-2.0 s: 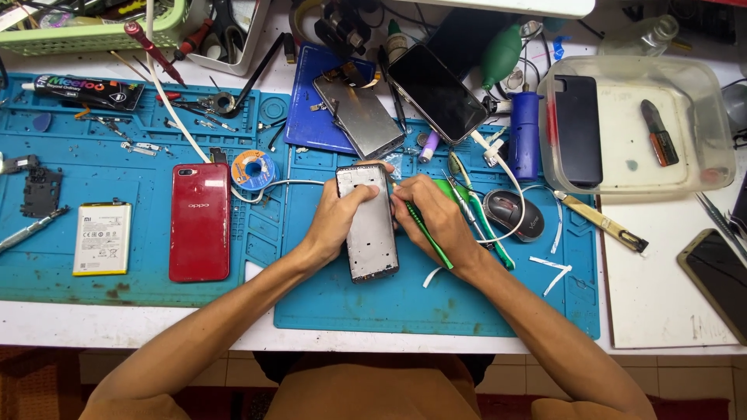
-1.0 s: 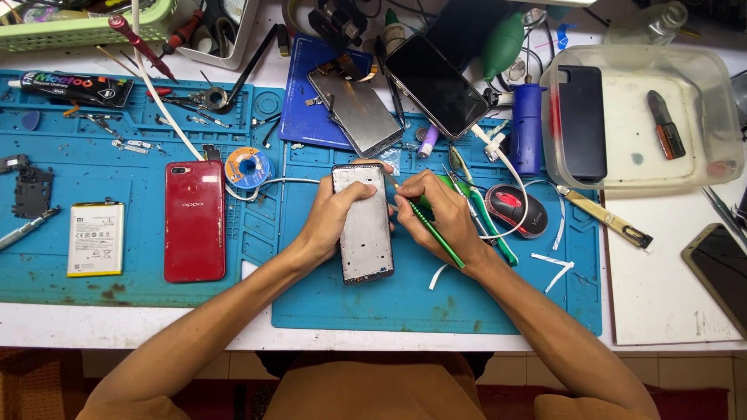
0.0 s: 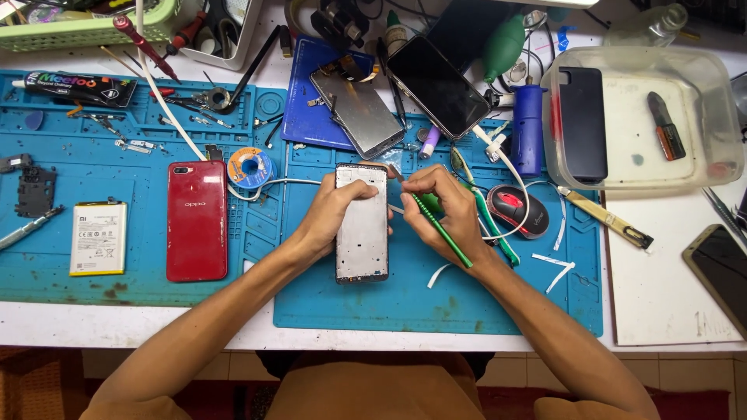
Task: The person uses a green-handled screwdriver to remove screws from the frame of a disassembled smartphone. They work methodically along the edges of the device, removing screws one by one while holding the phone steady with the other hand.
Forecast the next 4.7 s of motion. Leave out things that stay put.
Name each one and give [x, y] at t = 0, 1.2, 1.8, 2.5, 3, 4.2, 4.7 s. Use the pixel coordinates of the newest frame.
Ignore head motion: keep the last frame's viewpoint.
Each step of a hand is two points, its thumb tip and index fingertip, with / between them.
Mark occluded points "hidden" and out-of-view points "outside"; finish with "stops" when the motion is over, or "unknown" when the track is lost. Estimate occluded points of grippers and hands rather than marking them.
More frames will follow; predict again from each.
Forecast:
left hand: [395, 189]/[384, 181] [394, 191]/[378, 179] [394, 196]/[378, 183] [394, 198]/[377, 184] [398, 198]/[380, 183] [403, 198]/[384, 184] [405, 204]/[387, 187]

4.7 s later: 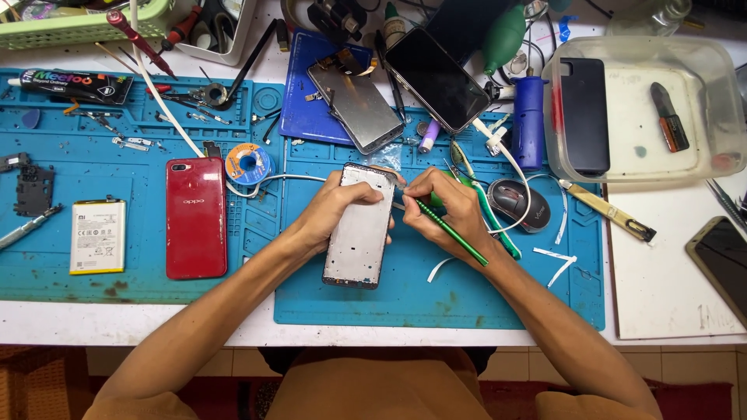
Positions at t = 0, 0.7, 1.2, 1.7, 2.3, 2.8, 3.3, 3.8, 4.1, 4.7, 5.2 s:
disassembled smartphone frame: [360, 225] [363, 222] [374, 224] stops
green-handled screwdriver: [448, 229] [446, 226] [438, 229] [433, 230] [429, 232] [427, 231] [427, 231] [430, 237] [418, 238] stops
left hand: [403, 201]/[385, 184] [406, 195]/[391, 178] [399, 199]/[415, 173] [386, 197]/[394, 168] [382, 203]/[391, 169] stops
right hand: [403, 195]/[408, 195] [404, 191]/[408, 192] [402, 192]/[407, 193] [403, 191]/[404, 190] [397, 196]/[396, 195] [393, 193]/[395, 197] [392, 194]/[395, 200] [394, 203]/[398, 206] [390, 202]/[393, 203] [391, 197]/[393, 197] [390, 194]/[391, 197]

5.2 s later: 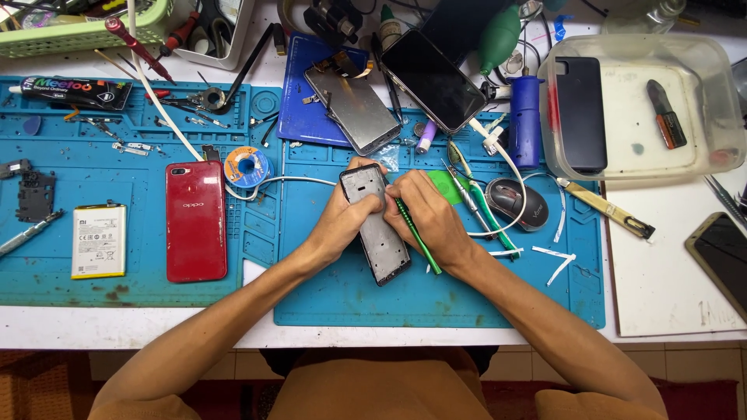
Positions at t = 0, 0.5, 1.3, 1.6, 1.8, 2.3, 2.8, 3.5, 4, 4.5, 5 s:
disassembled smartphone frame: [375, 223] [371, 225] [362, 206] [363, 207] [364, 207] [361, 207] [364, 210] [360, 208] [361, 211] stops
green-handled screwdriver: [414, 231] [416, 229] [440, 239] [431, 236] [432, 231] [428, 227] [430, 238] [427, 230] [419, 228] [420, 236] [420, 234]
left hand: [377, 204]/[386, 171] [374, 206]/[388, 173] [369, 189]/[376, 150] [364, 188]/[367, 150] [369, 189]/[374, 150] [366, 187]/[371, 152] [368, 194]/[378, 156] [363, 189]/[369, 153] [362, 191]/[369, 158] [362, 193]/[370, 161] [363, 196]/[372, 164]
right hand: [386, 193]/[387, 196] [382, 197]/[381, 197] [406, 194]/[394, 189] [394, 201]/[381, 181] [396, 199]/[396, 186] [400, 192]/[398, 180] [387, 200]/[395, 199] [394, 201]/[398, 199] [389, 203]/[393, 201] [391, 209]/[394, 208] [391, 207]/[396, 207]

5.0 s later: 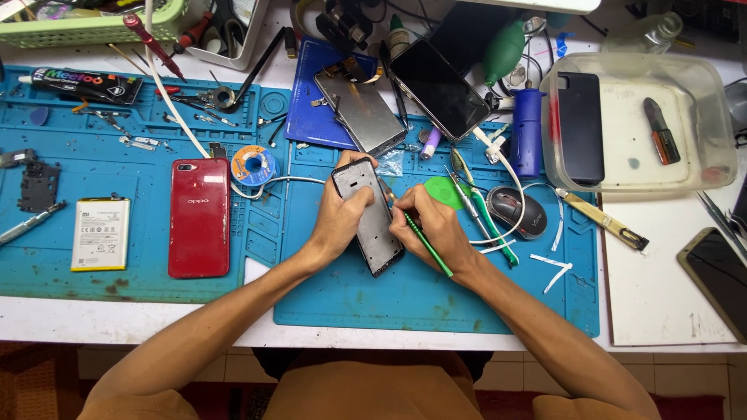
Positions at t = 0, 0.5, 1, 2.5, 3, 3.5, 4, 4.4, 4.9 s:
disassembled smartphone frame: [368, 216] [367, 216] [368, 217] [358, 207] [348, 191] [332, 180] [331, 175] [337, 179] [340, 181]
green-handled screwdriver: [423, 238] [421, 238] [420, 234] [414, 247] [424, 255] [428, 255] [419, 248] [413, 243] [410, 237]
left hand: [369, 198]/[379, 168] [366, 198]/[375, 168] [364, 201]/[376, 171] [365, 189]/[368, 156] [347, 171]/[339, 136] [331, 159]/[319, 122] [357, 151]/[353, 145] [353, 157]/[365, 159] [352, 164]/[365, 164]
right hand: [395, 211]/[400, 211] [392, 213]/[399, 212] [392, 206]/[397, 207] [387, 219]/[387, 216] [397, 223]/[397, 228] [401, 220]/[402, 224] [390, 218]/[390, 218] [383, 213]/[383, 216] [381, 210]/[386, 212]

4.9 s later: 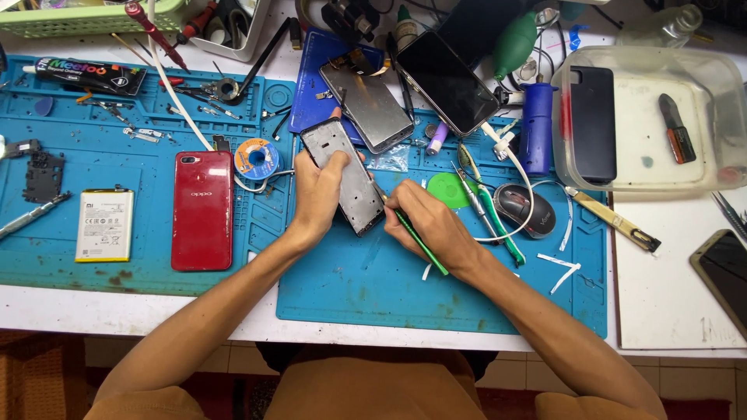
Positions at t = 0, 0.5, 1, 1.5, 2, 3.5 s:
green-handled screwdriver: [414, 234] [413, 238] [410, 234] [412, 237] [414, 238] [420, 251]
left hand: [357, 158]/[371, 159] [361, 158]/[373, 166] [361, 160]/[375, 169] [358, 162]/[374, 167] [365, 164]/[377, 167] [357, 164]/[356, 154]
right hand: [386, 207]/[390, 208] [385, 207]/[389, 212] [385, 204]/[387, 210] [386, 206]/[389, 212] [386, 209]/[388, 213] [393, 219]/[397, 225]

